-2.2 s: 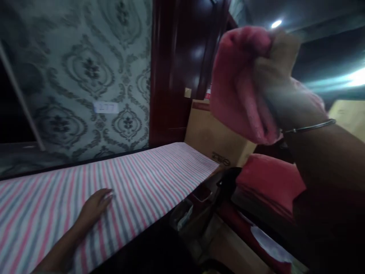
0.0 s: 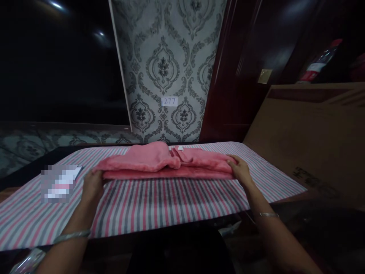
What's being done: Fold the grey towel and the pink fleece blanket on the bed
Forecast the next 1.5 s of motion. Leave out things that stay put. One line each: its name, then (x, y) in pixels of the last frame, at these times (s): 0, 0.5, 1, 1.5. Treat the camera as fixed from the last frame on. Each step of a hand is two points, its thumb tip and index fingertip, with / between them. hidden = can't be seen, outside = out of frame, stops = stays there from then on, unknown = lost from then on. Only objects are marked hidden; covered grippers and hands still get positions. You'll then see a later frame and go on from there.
pink fleece blanket: (167, 162) (171, 175) (182, 175) (183, 179)
left hand: (106, 168)/(105, 168) (173, 202)/(177, 185) (110, 161)/(107, 156) (150, 161)/(156, 157)
right hand: (227, 160)/(224, 155) (192, 199)/(188, 181) unknown

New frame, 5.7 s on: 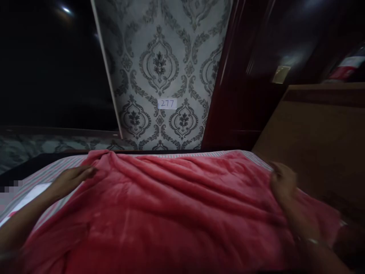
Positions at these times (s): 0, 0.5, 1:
pink fleece blanket: (180, 209) (183, 190) (182, 185)
left hand: (95, 169)/(96, 173) (139, 161)/(140, 163) unknown
right hand: (274, 173)/(268, 160) (218, 162)/(214, 160) (232, 141)/(230, 138)

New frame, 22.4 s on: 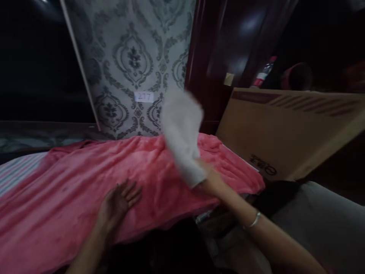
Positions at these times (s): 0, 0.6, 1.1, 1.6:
grey towel: (182, 137) (155, 189) (152, 191) (121, 210)
left hand: (122, 185)/(128, 182) (133, 191)/(129, 183) (124, 190)/(122, 184) (19, 234)/(17, 239)
right hand: (189, 178)/(186, 167) (185, 183)/(182, 177) (161, 172)/(159, 171) outside

